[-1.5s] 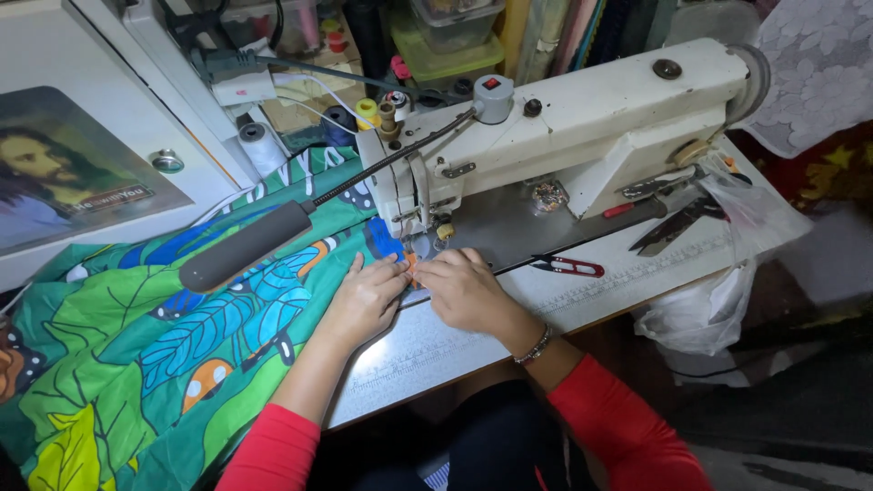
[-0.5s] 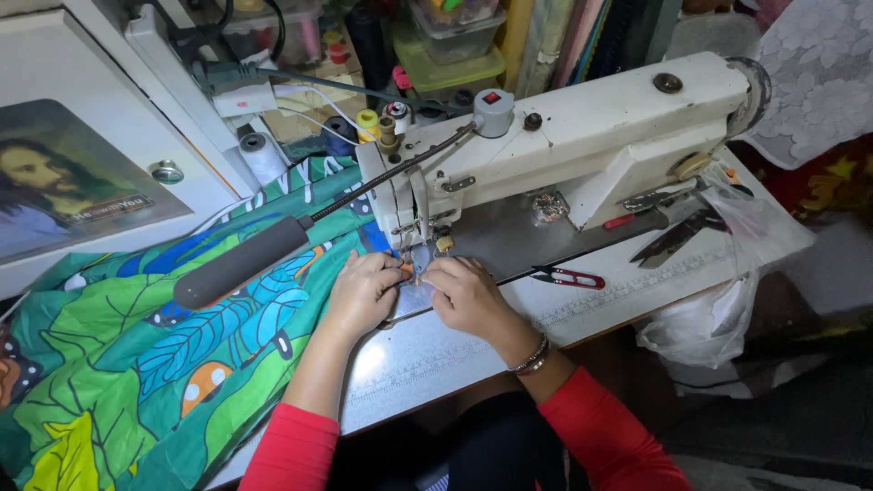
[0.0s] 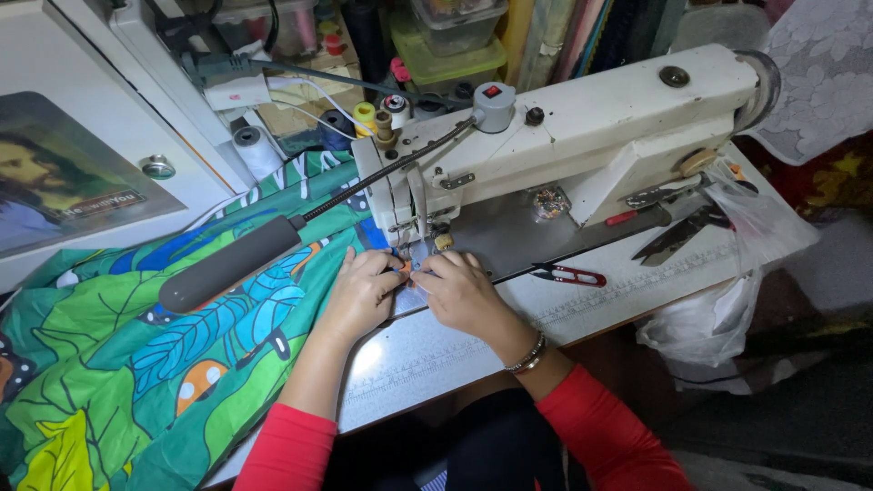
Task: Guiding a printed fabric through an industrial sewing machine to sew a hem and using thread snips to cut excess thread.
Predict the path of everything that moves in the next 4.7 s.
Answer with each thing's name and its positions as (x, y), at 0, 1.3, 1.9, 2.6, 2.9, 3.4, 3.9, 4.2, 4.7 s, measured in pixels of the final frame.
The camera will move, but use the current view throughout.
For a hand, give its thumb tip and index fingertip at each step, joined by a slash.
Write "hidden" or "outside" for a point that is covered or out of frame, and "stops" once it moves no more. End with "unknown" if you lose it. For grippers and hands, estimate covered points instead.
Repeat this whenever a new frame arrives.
left hand: (393, 284)/(404, 285) (388, 268)/(395, 271) (389, 266)/(393, 271) (398, 268)/(397, 279) (396, 268)/(395, 279) (394, 269)/(395, 280) (384, 262)/(390, 271) (383, 262)/(389, 269) (381, 278)/(390, 281)
right hand: (435, 288)/(414, 278) (623, 210)/(647, 184) (624, 208)/(644, 184) (626, 208)/(644, 184) (627, 208)/(643, 184) (626, 207)/(643, 183) (630, 209)/(642, 185) (636, 209)/(632, 204) (635, 208)/(631, 207)

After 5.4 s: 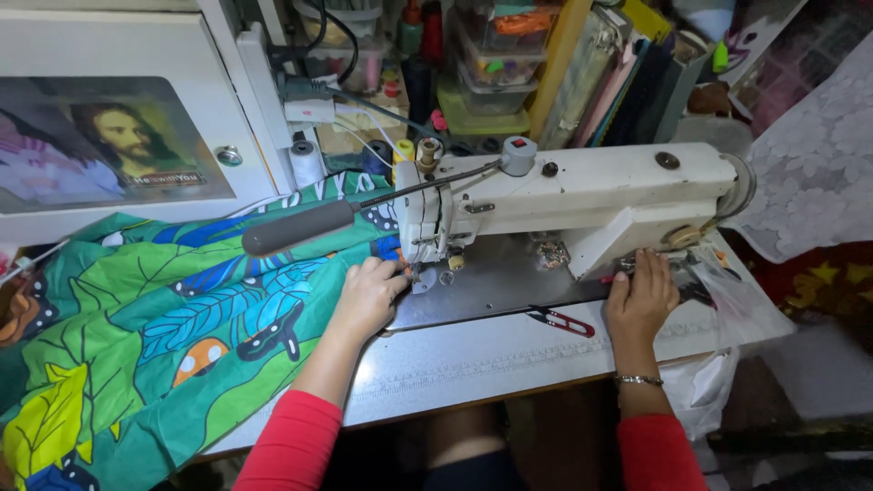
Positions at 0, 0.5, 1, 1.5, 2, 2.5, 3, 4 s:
green butterfly-print fabric: (184, 327) (174, 330) (182, 335) (179, 352) (174, 353) (161, 347) (166, 336) (164, 335)
red and black thread snips: (563, 322) (563, 322) (563, 322) (563, 322) (563, 322) (563, 322) (552, 311) (461, 301)
left hand: (394, 285)/(404, 290) (387, 297)/(406, 273) (386, 299)/(409, 274) (400, 301)/(397, 278) (395, 296)/(391, 287) (364, 323)/(366, 324) (366, 321)/(371, 314) (362, 315)/(364, 314)
right hand: (623, 270)/(639, 249) (752, 182)/(747, 189) (763, 204)/(761, 211) (773, 202)/(757, 190) (751, 211)/(734, 199) (625, 307)/(622, 283) (551, 321)/(543, 312) (458, 306)/(466, 312)

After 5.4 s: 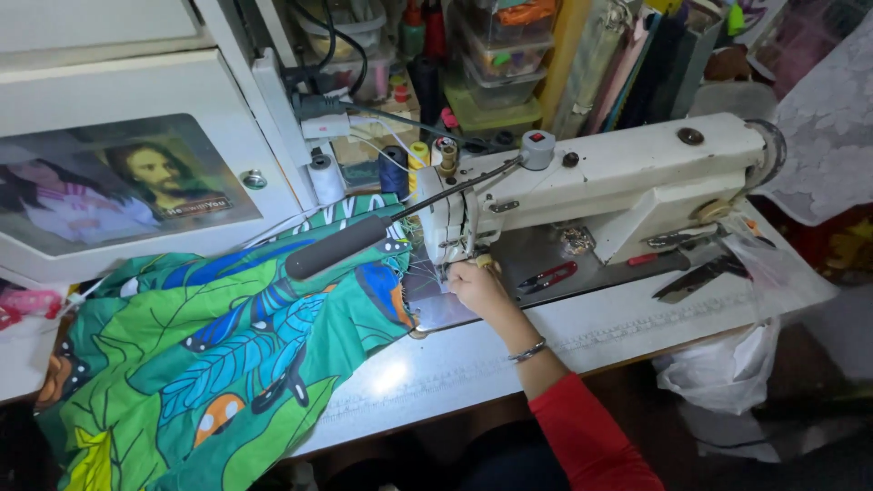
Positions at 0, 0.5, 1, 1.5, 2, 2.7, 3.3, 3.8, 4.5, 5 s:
green butterfly-print fabric: (218, 348) (218, 348) (226, 366) (240, 376) (234, 389) (236, 385) (261, 372) (262, 378) (271, 377) (273, 373)
red and black thread snips: (550, 277) (550, 277) (550, 277) (550, 277) (550, 277) (537, 279) (502, 399) (499, 408) (501, 414) (489, 409)
right hand: (448, 283)/(451, 286) (503, 270)/(499, 259) (335, 400)/(333, 345) (414, 443)/(383, 433) (440, 438)/(426, 401) (552, 285)/(534, 261) (513, 410)/(500, 400) (484, 407)/(486, 418) (511, 419)/(504, 428) (495, 409)/(491, 423)

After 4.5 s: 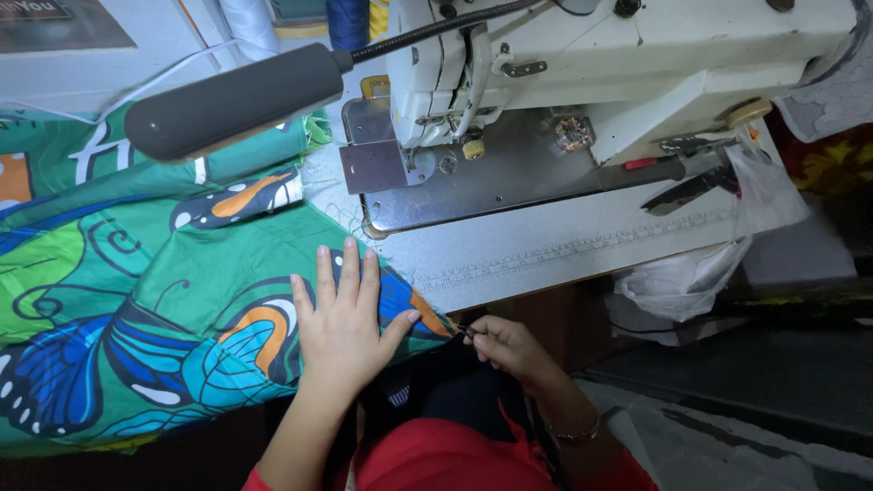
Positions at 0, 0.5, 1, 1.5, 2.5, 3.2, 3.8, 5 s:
green butterfly-print fabric: (177, 293) (175, 287) (162, 285) (146, 288) (137, 294) (131, 294) (131, 293) (124, 291)
red and black thread snips: (467, 331) (454, 326) (451, 324) (446, 318) (447, 321) (434, 315) (433, 315) (426, 309)
left hand: (418, 311)/(370, 252) (416, 312)/(371, 251) (415, 312)/(369, 251) (414, 310)/(365, 249) (404, 299)/(357, 249) (402, 297)/(355, 247) stops
right hand: (476, 335)/(466, 341) (461, 325)/(453, 337) (461, 321)/(458, 339) (461, 321)/(460, 331) (450, 322)/(460, 316) (440, 308)/(451, 312) (439, 313)/(453, 311) (433, 306)/(447, 308)

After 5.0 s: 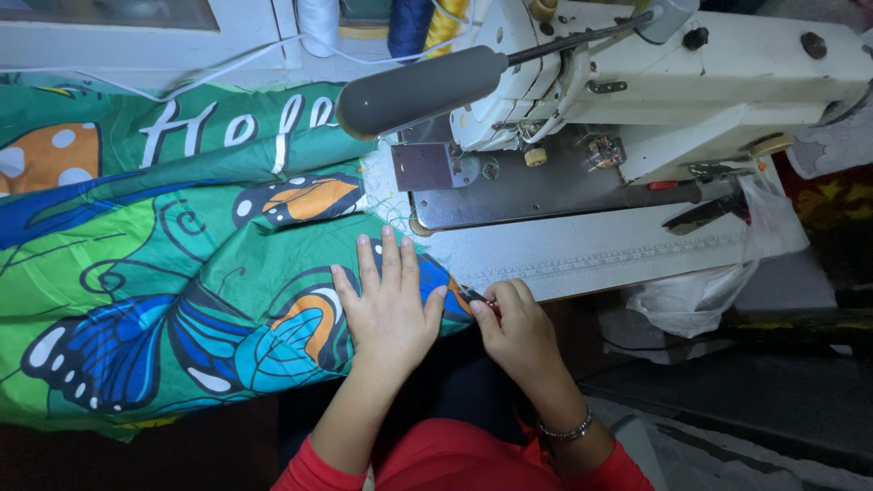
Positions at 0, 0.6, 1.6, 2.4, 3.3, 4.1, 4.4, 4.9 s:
green butterfly-print fabric: (221, 259) hidden (227, 260) (227, 260) (240, 258) stops
red and black thread snips: (483, 301) (471, 291) (475, 297) (491, 300) (480, 328) (477, 322) (476, 326) (470, 322)
right hand: (475, 302)/(487, 305) (465, 293)/(478, 293) (468, 297)/(480, 300) (494, 302)/(493, 307) (486, 325)/(485, 345) (487, 318)/(479, 339) (480, 323)/(479, 346) (470, 322)/(476, 346)

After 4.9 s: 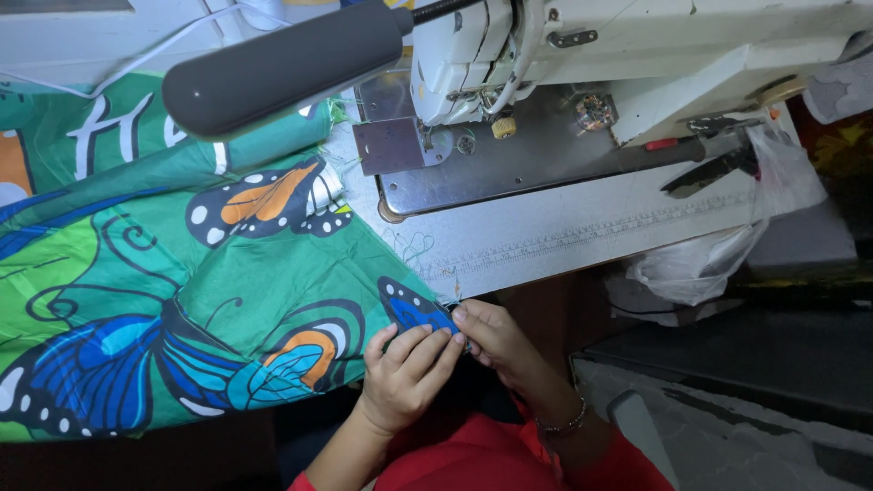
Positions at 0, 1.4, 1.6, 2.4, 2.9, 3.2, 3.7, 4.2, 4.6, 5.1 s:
red and black thread snips: (456, 312) hidden hidden hidden hidden (451, 300) (457, 306) (465, 330) hidden hidden
left hand: (449, 353)/(461, 339) (453, 364)/(464, 358) (454, 365)/(465, 359) (460, 368)/(469, 366) (459, 365)/(469, 362) (457, 367)/(469, 363) (459, 369)/(471, 366) (459, 372)/(471, 370) (464, 375)/(475, 375) (466, 377)/(475, 377)
right hand: (456, 311)/(463, 336) (450, 311)/(460, 339) (451, 309)/(461, 340) (446, 302)/(461, 330) (447, 298)/(463, 326) (452, 294)/(463, 326) (452, 288)/(457, 318) (447, 297)/(458, 329) (440, 289)/(456, 317) (444, 288)/(453, 316)

